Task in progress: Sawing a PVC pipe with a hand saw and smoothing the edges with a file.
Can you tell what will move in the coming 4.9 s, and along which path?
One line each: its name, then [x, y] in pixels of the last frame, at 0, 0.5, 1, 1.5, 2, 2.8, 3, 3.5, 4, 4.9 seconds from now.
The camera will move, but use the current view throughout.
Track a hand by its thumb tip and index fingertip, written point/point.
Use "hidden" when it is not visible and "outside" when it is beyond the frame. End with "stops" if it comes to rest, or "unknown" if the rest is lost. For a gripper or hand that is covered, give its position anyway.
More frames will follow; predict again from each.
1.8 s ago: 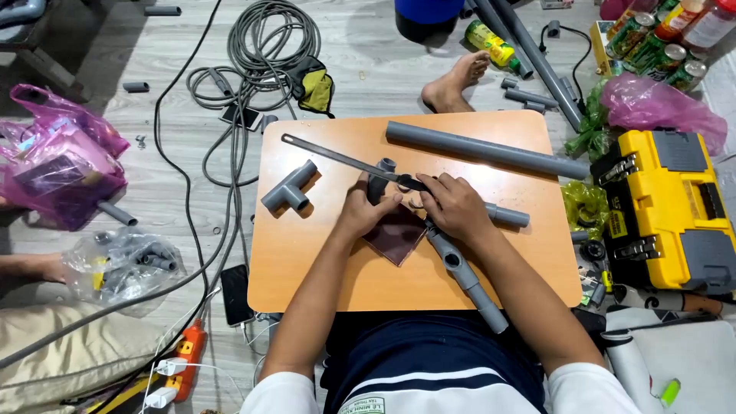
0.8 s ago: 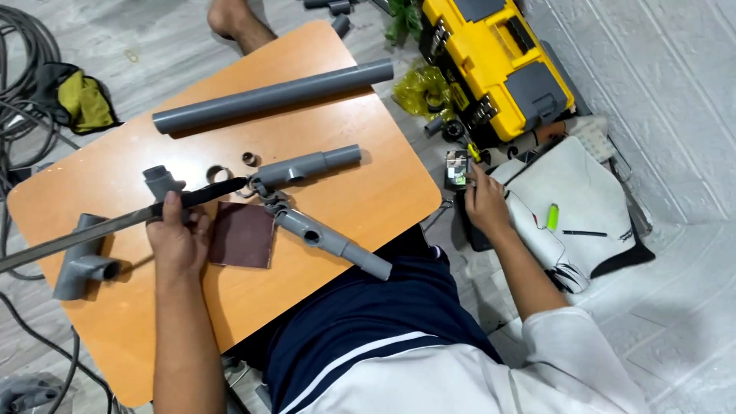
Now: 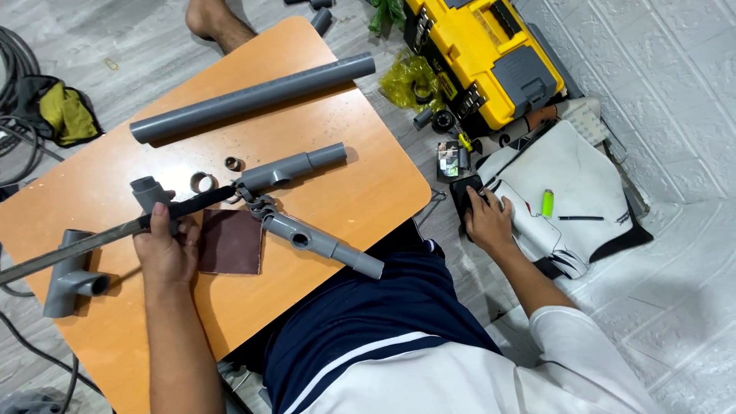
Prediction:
hacksaw blade with black taped handle: [113, 235] [126, 229] [131, 227] [132, 226] [129, 228] [120, 229] [100, 235] [115, 239] [131, 202] [159, 175]
short gray PVC fitting with pipe stub: [152, 198] [153, 196] [152, 199] [152, 198] [152, 199] [153, 196] [154, 196] [172, 195] [164, 209] [157, 196]
left hand: [160, 201]/[169, 197] [163, 201]/[167, 201] [161, 203]/[168, 203] [163, 204]/[166, 205] [165, 204]/[166, 201] [165, 202]/[166, 202] [166, 202]/[171, 198] [185, 198]/[188, 194] [196, 215]/[185, 204] [177, 198]/[165, 189]
right hand: [469, 210]/[468, 188] [469, 236]/[481, 221] [463, 238]/[491, 216] [463, 238]/[490, 214] [463, 237]/[487, 215] [473, 227]/[492, 222] [458, 193]/[474, 185] [193, 224]/[181, 199] [209, 188]/[195, 172] [216, 171]/[213, 160]

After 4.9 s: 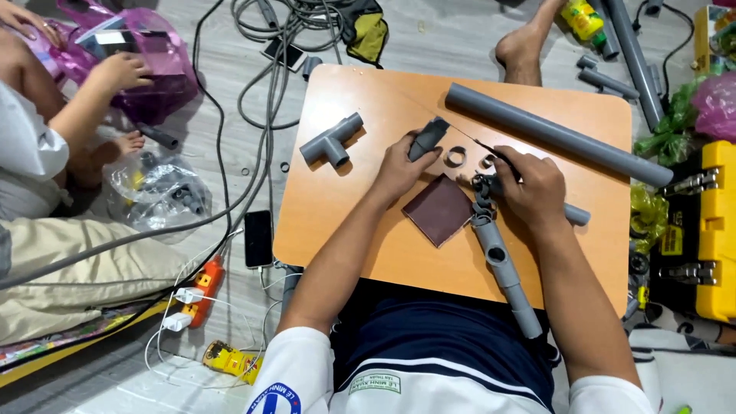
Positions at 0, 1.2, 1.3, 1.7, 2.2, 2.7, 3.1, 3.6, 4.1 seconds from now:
hacksaw blade with black taped handle: [454, 129] [439, 122] [435, 125] [431, 131] [431, 128] [436, 128] [435, 129] [425, 139] [427, 140]
short gray PVC fitting with pipe stub: [427, 138] [415, 124] [424, 134] [431, 142] [432, 139] [406, 124] [410, 128] [429, 141] [435, 144]
left hand: [441, 151]/[431, 137] [429, 138]/[423, 134] [442, 146]/[429, 149] [451, 150]/[439, 157] [448, 149]/[442, 155] [423, 131]/[418, 135] [427, 132]/[423, 137] [448, 151]/[437, 139] [452, 159]/[448, 141]

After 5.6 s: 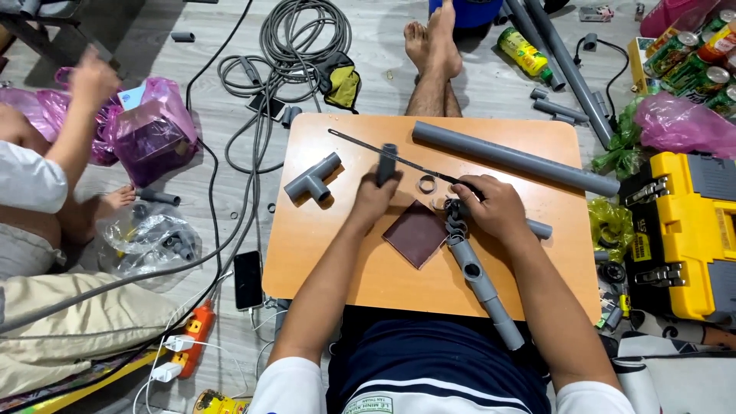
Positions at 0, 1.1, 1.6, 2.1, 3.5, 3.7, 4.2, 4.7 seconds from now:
short gray PVC fitting with pipe stub: [386, 164] [402, 175] [394, 169] [384, 164] [394, 169] [398, 173] [403, 175] [384, 163]
left hand: [404, 173]/[398, 188] [418, 183]/[409, 184] [409, 179]/[405, 186] [397, 169]/[392, 178] [409, 178]/[401, 179] [413, 187]/[407, 185] [417, 185]/[409, 180] [398, 177]/[399, 175]

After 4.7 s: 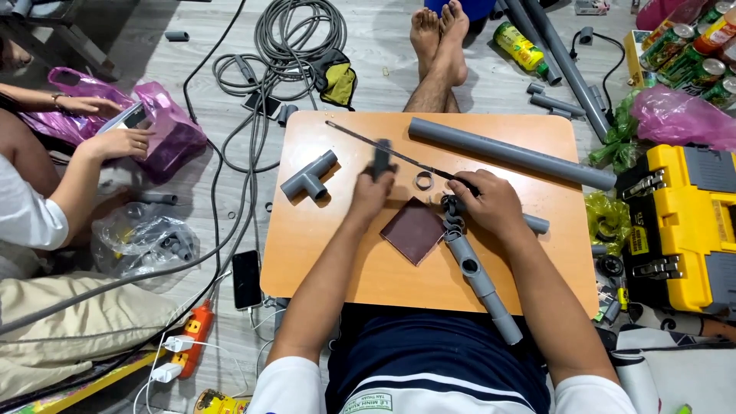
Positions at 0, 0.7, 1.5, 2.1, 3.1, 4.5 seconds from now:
short gray PVC fitting with pipe stub: [381, 160] [399, 172] [375, 159] [401, 172] [395, 167] [379, 159]
left hand: [394, 174]/[396, 172] [412, 186]/[405, 182] [388, 172]/[390, 171] [414, 185]/[406, 180] [405, 175]/[401, 178] [391, 170]/[390, 173]

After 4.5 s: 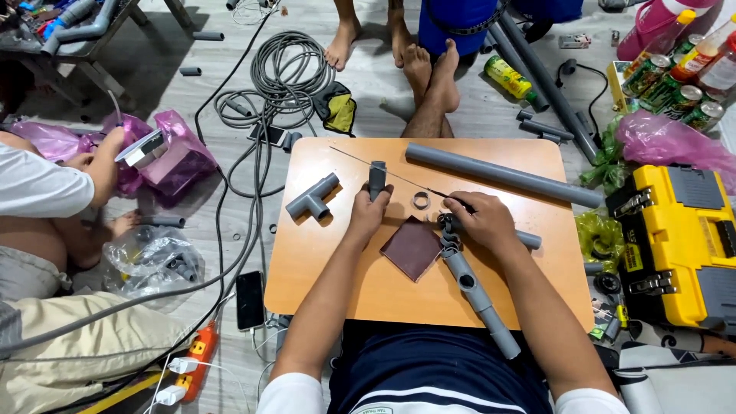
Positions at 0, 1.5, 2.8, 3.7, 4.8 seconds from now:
hacksaw blade with black taped handle: [401, 177] [401, 177] [467, 88] [556, 85] [402, 180]
short gray PVC fitting with pipe stub: [377, 181] [371, 179] [371, 180] [380, 182] [394, 188]
left hand: [389, 190]/[388, 194] [385, 189]/[385, 192] [385, 182]/[383, 195] [394, 186]/[387, 198] [405, 201]/[399, 196]
right hand: [447, 197]/[447, 198] [447, 197]/[449, 197] [491, 118]/[478, 136] [549, 142]/[529, 164] [449, 203]/[449, 194]

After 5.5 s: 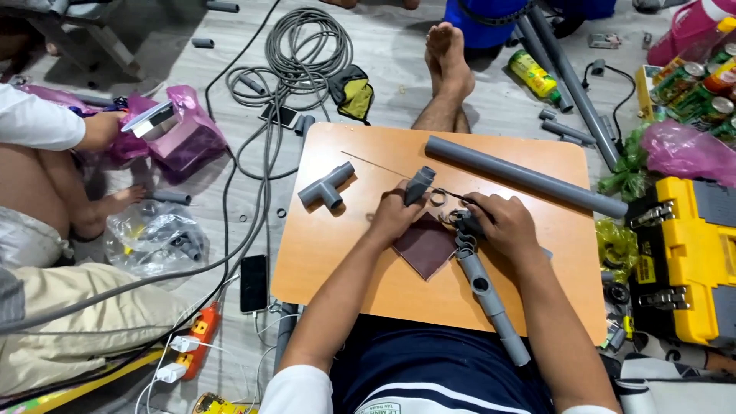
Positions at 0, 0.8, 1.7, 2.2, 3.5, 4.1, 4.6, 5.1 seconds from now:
hacksaw blade with black taped handle: [412, 179] [417, 174] [420, 176] [416, 171] [424, 178] [426, 177] [423, 174] [524, 104]
short gray PVC fitting with pipe stub: [417, 186] [416, 186] [420, 187] [416, 184] [418, 186] [408, 182] [404, 178] [396, 176]
left hand: [428, 195]/[418, 194] [428, 194]/[417, 194] [427, 197]/[420, 188] [429, 194]/[420, 185] [427, 198]/[419, 188] [422, 193]/[415, 188] [414, 190]/[412, 184] [410, 179]/[406, 183]
right hand: [468, 206]/[468, 195] [472, 205]/[471, 194] [471, 205]/[470, 195] [478, 204]/[474, 195] [480, 203]/[479, 198] [480, 202]/[479, 198] [474, 202]/[474, 196] [539, 179]/[530, 176]

